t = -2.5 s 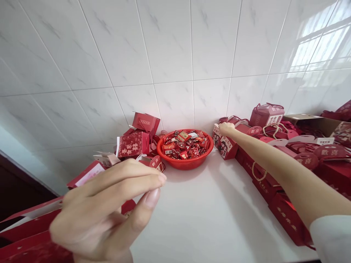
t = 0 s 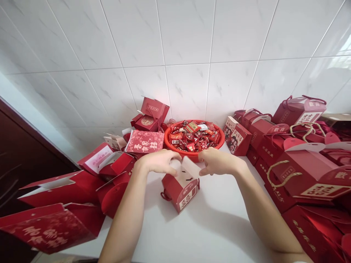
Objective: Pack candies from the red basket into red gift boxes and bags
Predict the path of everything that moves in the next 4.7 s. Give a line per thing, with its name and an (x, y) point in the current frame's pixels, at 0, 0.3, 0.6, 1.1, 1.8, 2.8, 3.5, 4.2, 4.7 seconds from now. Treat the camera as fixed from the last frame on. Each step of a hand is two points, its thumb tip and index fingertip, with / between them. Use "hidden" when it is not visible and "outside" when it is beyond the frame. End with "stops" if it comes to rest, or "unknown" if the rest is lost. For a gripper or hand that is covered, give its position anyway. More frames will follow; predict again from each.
small red gift box with cord handles: (180, 189) (175, 192) (190, 188) (201, 184) (199, 185) (199, 182) (193, 182) stops
handful of red wrapped candies: hidden hidden hidden hidden hidden hidden hidden (194, 137) (199, 132)
left hand: (176, 174)/(181, 162) (170, 170)/(176, 162) (186, 162)/(191, 159) (194, 163)/(184, 166) (184, 180)/(184, 167) (185, 172)/(184, 165) (183, 147)/(187, 140) (191, 134)/(186, 134) (183, 139)/(188, 141)
right hand: (201, 174)/(203, 169) (188, 171)/(196, 169) (201, 163)/(205, 170) (211, 162)/(213, 163) (211, 167)/(218, 163) (205, 167)/(222, 166) (196, 139)/(196, 136) (191, 141)/(192, 139) (200, 131)/(203, 132)

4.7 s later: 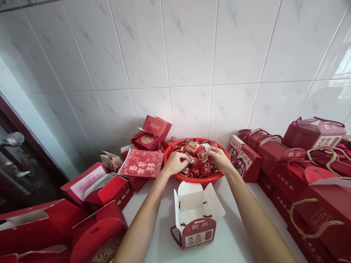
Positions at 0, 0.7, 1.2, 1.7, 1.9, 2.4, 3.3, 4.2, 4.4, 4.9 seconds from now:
handful of red wrapped candies: (203, 153) (210, 154) (206, 154) (205, 157) (205, 156) (207, 156) (212, 147) (218, 145) (217, 145) (215, 150)
left hand: (185, 161)/(190, 163) (187, 167)/(189, 166) (192, 156)/(190, 153) (200, 156)/(196, 153) (201, 159)/(197, 155) (194, 151)/(191, 148) (203, 178)/(206, 172) (208, 162)/(216, 164) (206, 162)/(212, 163) (191, 185)/(196, 181)
right hand: (203, 153)/(207, 154) (208, 149)/(211, 149) (203, 153)/(206, 151) (202, 152)/(206, 154) (202, 152)/(206, 153) (204, 152)/(205, 150) (214, 143)/(216, 145) (219, 141)/(221, 143) (220, 142)/(222, 144) (214, 143)/(215, 144)

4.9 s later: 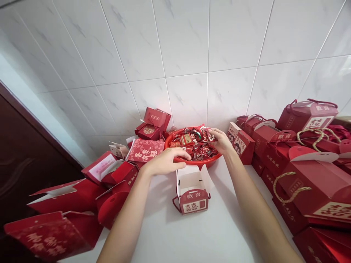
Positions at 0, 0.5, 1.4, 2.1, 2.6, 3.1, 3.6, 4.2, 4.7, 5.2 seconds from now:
small red gift box with cord handles: (191, 192) (192, 194) (193, 194) (193, 201) (191, 202) (193, 205) (193, 202) (187, 194) (186, 191) (190, 191)
handful of red wrapped candies: (208, 135) (191, 162) (188, 194) (188, 194) hidden hidden hidden hidden hidden hidden
left hand: (186, 165)/(190, 163) (176, 178)/(178, 176) (175, 185)/(180, 179) (180, 200)/(184, 177) (194, 193)/(193, 166) (194, 184)/(187, 189) (191, 201)/(189, 185) (184, 193)/(189, 177) (184, 191)/(193, 172) (180, 182)/(190, 162)
right hand: (206, 129)/(209, 131) (189, 165)/(188, 164) (202, 176)/(202, 169) (196, 195)/(197, 182) (197, 214)/(196, 192) (197, 201)/(195, 182) (196, 196)/(191, 181) (197, 192)/(189, 177) (191, 168)/(191, 162) (189, 191)/(190, 186)

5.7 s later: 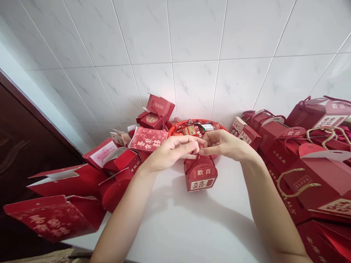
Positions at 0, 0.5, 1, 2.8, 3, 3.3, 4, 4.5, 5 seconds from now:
small red gift box with cord handles: (200, 173) (206, 176) (224, 145) (340, 128) stops
red floral gift bag: (148, 140) (148, 140) (148, 140) (148, 140) (148, 140) (152, 141) (171, 145) (200, 179) (200, 180)
left hand: (200, 143)/(199, 155) (205, 143)/(213, 146) (209, 153)/(211, 133) (185, 139)/(187, 129) (159, 125)/(159, 117) (143, 134)/(141, 129) (150, 132)/(157, 130) (197, 165)/(205, 173) (191, 145)/(193, 144)
right hand: (198, 153)/(206, 150) (200, 148)/(210, 150) (232, 112)/(231, 114) unknown

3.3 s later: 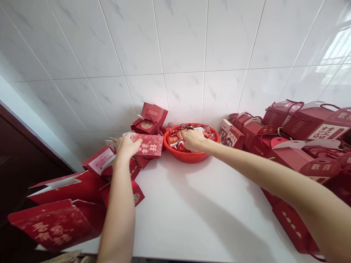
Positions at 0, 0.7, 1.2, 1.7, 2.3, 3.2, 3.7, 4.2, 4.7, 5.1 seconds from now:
red floral gift bag: (148, 145) (166, 147) (195, 175) stops
handful of red wrapped candies: hidden hidden hidden (190, 145) (199, 136) (195, 137) (197, 138) (203, 134) stops
left hand: (140, 140)/(138, 135) (148, 136)/(154, 134) (191, 162)/(198, 168) (185, 146)/(186, 145) (188, 150)/(186, 150) (191, 137)/(190, 141) (182, 133)/(183, 136) (193, 152)/(195, 151) (200, 154)/(196, 154) (199, 152)/(200, 153)
right hand: (187, 144)/(185, 144) (187, 133)/(187, 135) (195, 142)/(195, 140) (195, 153)/(188, 146) (194, 138)/(198, 136) (193, 140)/(192, 135) (194, 134)/(196, 133) (201, 128)/(204, 129) (201, 129)/(204, 127) (201, 129)/(205, 126)

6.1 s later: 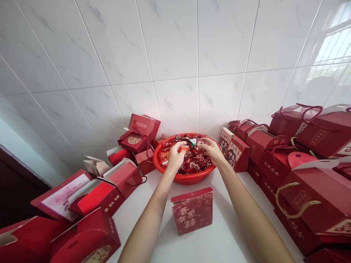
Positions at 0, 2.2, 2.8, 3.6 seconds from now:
handful of red wrapped candies: (201, 147) (210, 141) (206, 145) (197, 145)
left hand: (185, 152)/(188, 143) (200, 170)/(203, 167) (185, 143)/(184, 138) (179, 143)/(176, 141)
right hand: (198, 145)/(199, 141) (208, 139)/(211, 137) (203, 142)/(205, 139) (193, 146)/(196, 145)

